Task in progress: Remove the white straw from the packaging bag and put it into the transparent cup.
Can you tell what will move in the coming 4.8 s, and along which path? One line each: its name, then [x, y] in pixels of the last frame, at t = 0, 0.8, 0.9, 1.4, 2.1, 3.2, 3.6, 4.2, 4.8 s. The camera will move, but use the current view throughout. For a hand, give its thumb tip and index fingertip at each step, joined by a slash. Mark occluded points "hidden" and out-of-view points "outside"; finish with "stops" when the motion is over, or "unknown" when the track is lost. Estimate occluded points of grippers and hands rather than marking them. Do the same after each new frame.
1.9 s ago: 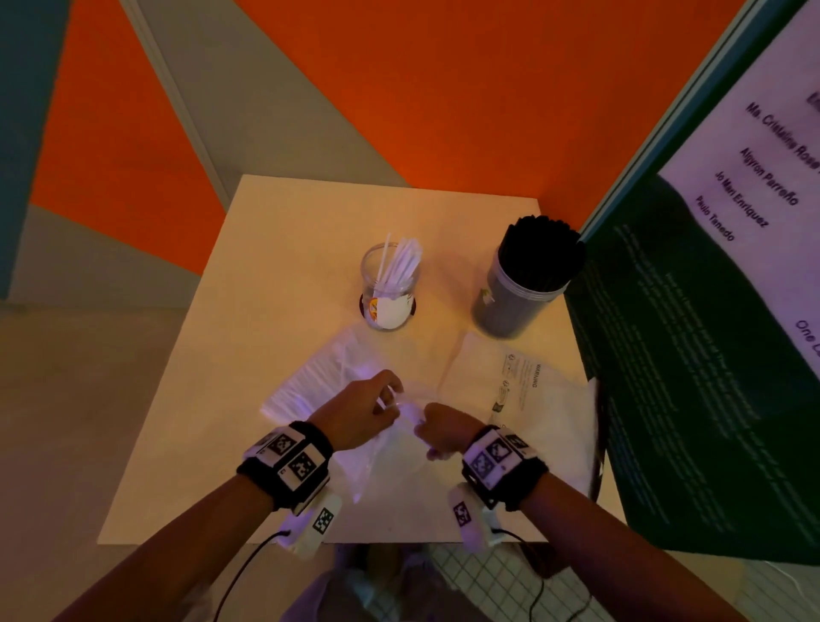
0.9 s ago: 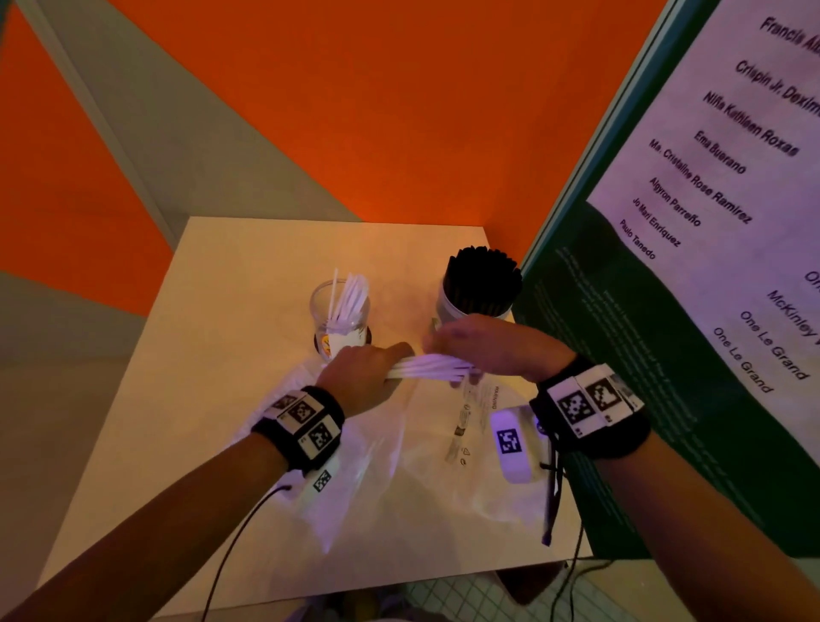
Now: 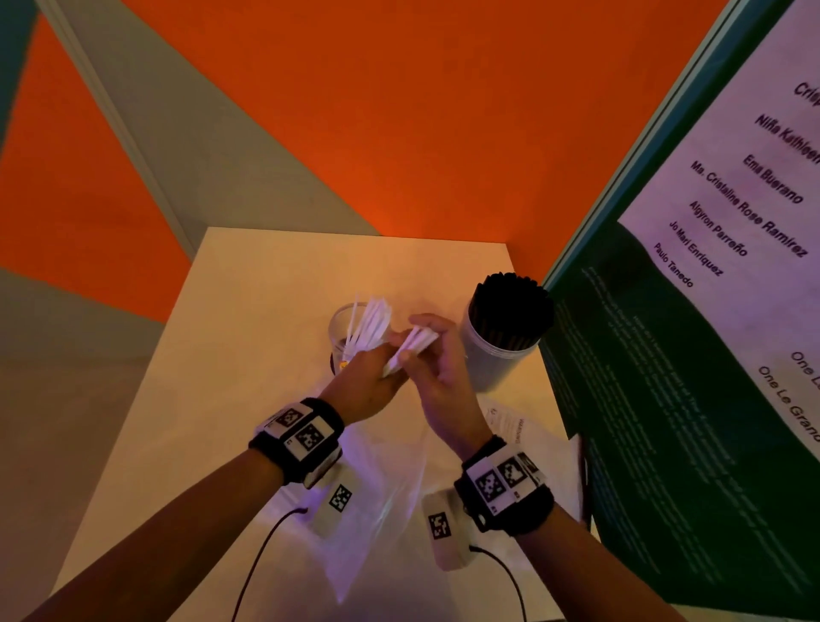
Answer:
clear plastic bag of white straws: [359, 481] [359, 481] [359, 481] [359, 481] [359, 481] [300, 456] [294, 457] [299, 455] [329, 482]
bunch of white straws: [405, 351] [363, 315] [358, 313] [364, 309] hidden hidden hidden hidden hidden
bunch of white straws: hidden hidden hidden hidden hidden hidden hidden [420, 482] [437, 413]
left hand: [411, 363]/[417, 351] [371, 349]/[344, 299] [372, 345]/[348, 300] [368, 346]/[343, 305] [366, 354]/[328, 292] [361, 484]/[353, 486] [359, 489]/[352, 492] [384, 498]/[376, 468] [413, 427]/[415, 416]
right hand: [404, 349]/[410, 324] [353, 317]/[372, 280] [340, 314]/[357, 279] [377, 276]/[366, 265] [372, 301]/[384, 285] [357, 483]/[359, 471] [361, 487]/[359, 476] [463, 483]/[470, 476] [466, 380]/[459, 393]

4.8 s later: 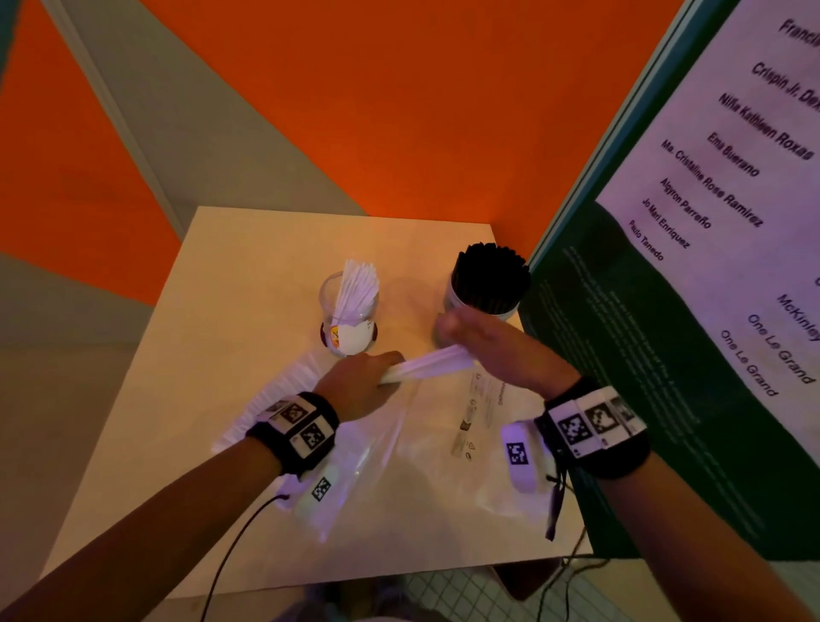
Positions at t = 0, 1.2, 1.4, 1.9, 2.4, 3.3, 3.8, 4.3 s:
bunch of white straws: [420, 367] [351, 283] [348, 283] [345, 277] hidden hidden hidden hidden
left hand: [398, 379]/[400, 370] [348, 303]/[337, 283] [348, 304]/[332, 278] [349, 309]/[323, 269] [348, 307]/[326, 257] stops
right hand: [443, 325]/[438, 340] [362, 254]/[366, 240] [335, 287]/[357, 251] [346, 251]/[339, 245] [375, 280]/[381, 286] [332, 308]/[356, 314] [351, 306]/[350, 309] [336, 268]/[336, 298]

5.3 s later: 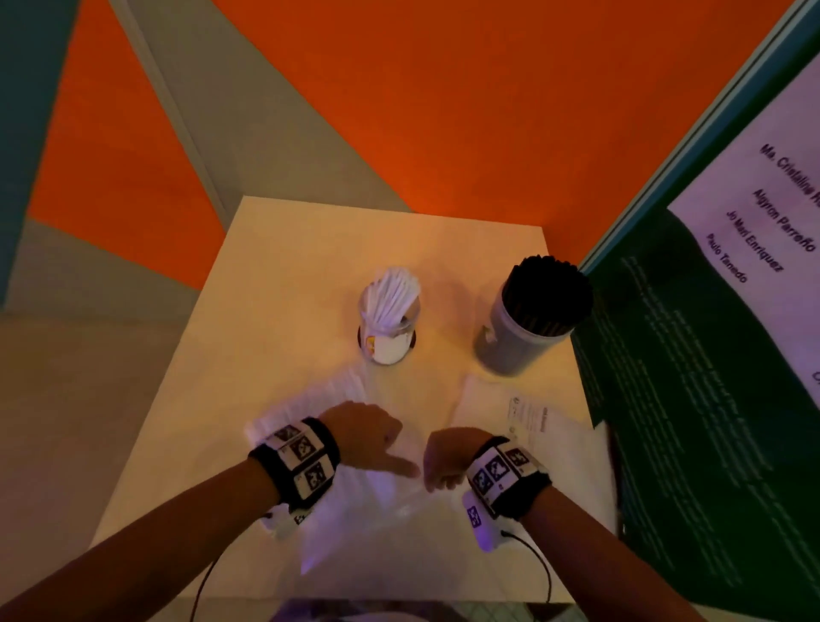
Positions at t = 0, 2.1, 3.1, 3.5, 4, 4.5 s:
clear plastic bag of white straws: [340, 462] [335, 413] stops
bunch of white straws: hidden [480, 403] [367, 168] [394, 201] [424, 246] [385, 291]
left hand: [416, 468]/[379, 444] [462, 412]/[463, 397] [396, 181]/[401, 191] [402, 234]/[410, 240] [406, 303]/[383, 242] [394, 333]/[373, 274]
right hand: [431, 481]/[436, 486] [513, 408]/[518, 420] [433, 257]/[389, 283] [403, 206]/[407, 209] [421, 217]/[417, 219] [386, 301]/[377, 309]

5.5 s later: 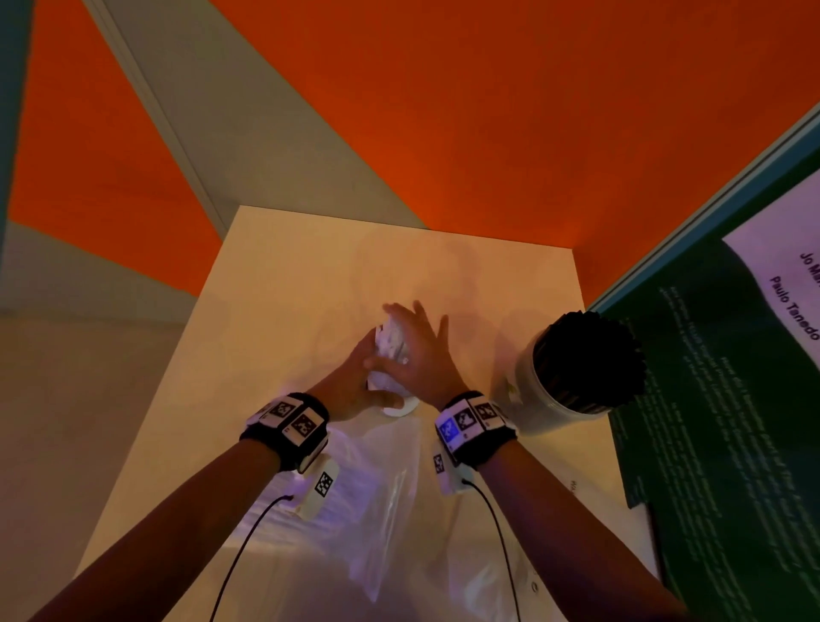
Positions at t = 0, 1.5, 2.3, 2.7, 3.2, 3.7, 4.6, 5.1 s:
clear plastic bag of white straws: [340, 500] [320, 470] [326, 498] [328, 479] [361, 520] stops
bunch of white straws: hidden hidden hidden [429, 588] [511, 505] [427, 404] [454, 303] hidden
left hand: [406, 397]/[389, 327] [391, 520]/[386, 507] [375, 579]/[374, 568] [395, 566]/[391, 542] [508, 518]/[503, 458] [426, 424]/[428, 430] [402, 393]/[382, 328] [380, 418]/[349, 356]
right hand: [366, 360]/[388, 304] [395, 522]/[390, 518] [383, 554]/[395, 528] [484, 613]/outside [573, 541]/[589, 561] [500, 382]/[464, 339] [471, 254]/[479, 251] [428, 341]/[434, 310]

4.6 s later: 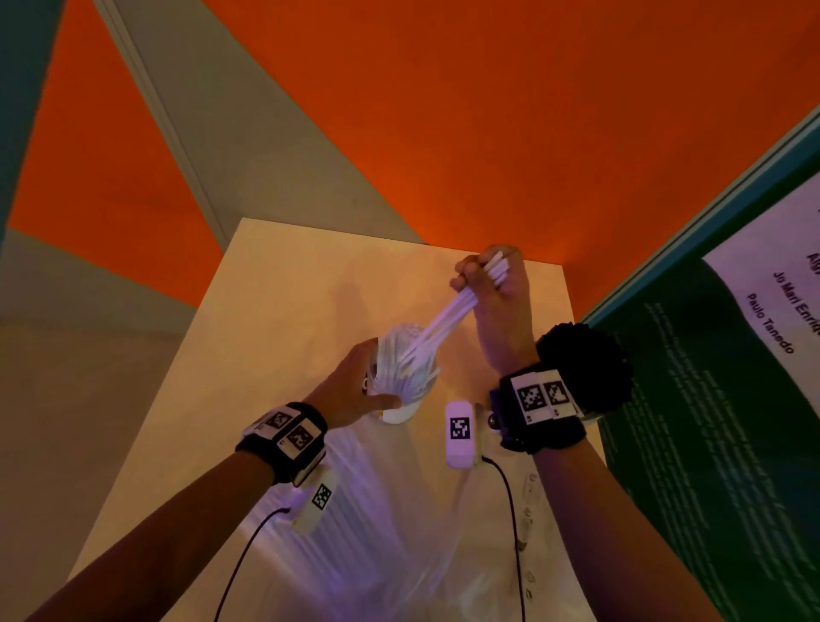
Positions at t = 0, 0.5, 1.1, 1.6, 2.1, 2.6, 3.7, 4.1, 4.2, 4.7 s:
clear plastic bag of white straws: [352, 523] [352, 523] [330, 501] [319, 516] [313, 526] [354, 528] stops
bunch of white straws: hidden hidden hidden hidden hidden [522, 544] [464, 331] [404, 355] [403, 354] [387, 364]
left hand: [401, 399]/[382, 337] [378, 424]/[348, 363] [410, 581]/[403, 567] [374, 584]/[366, 579] [376, 583]/[370, 578] [487, 607]/[479, 498] [422, 406]/[394, 338] [417, 401]/[374, 313] [415, 400]/[370, 313] [398, 404]/[360, 321]
right hand: [469, 266]/[476, 263] [427, 349]/[433, 318] [427, 594]/[421, 597] [376, 546]/[389, 512] [378, 570]/[385, 585] [611, 547]/[599, 536] [479, 300]/[492, 287] [414, 340]/[409, 318] [395, 361]/[417, 311] [363, 357]/[369, 355]

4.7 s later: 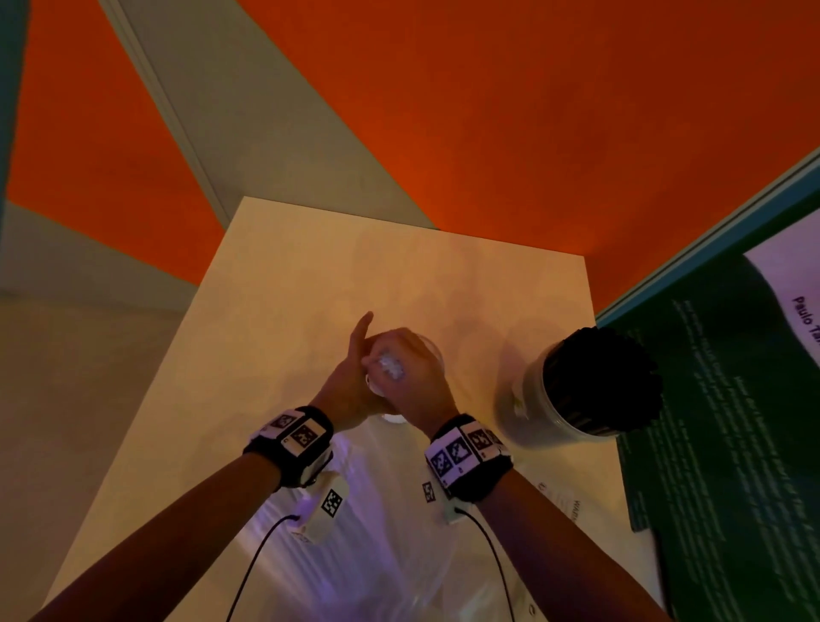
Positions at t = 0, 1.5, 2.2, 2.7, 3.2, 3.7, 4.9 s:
clear plastic bag of white straws: [356, 528] [356, 528] [310, 544] [313, 551] [318, 533] [353, 540] [353, 540]
bunch of white straws: hidden hidden hidden hidden [425, 585] [556, 564] [433, 353]
left hand: [402, 407]/[364, 316] [412, 514]/[381, 468] [382, 605]/[382, 588] outside/[390, 607] [400, 612]/[401, 584] [522, 607]/[511, 477] [406, 415]/[376, 334]
right hand: [364, 359]/[371, 357] [477, 450]/[461, 460] [387, 553]/[396, 522] [384, 564]/[398, 532] [460, 610]/[457, 589] [637, 577]/[638, 578] [445, 332]/[437, 296]

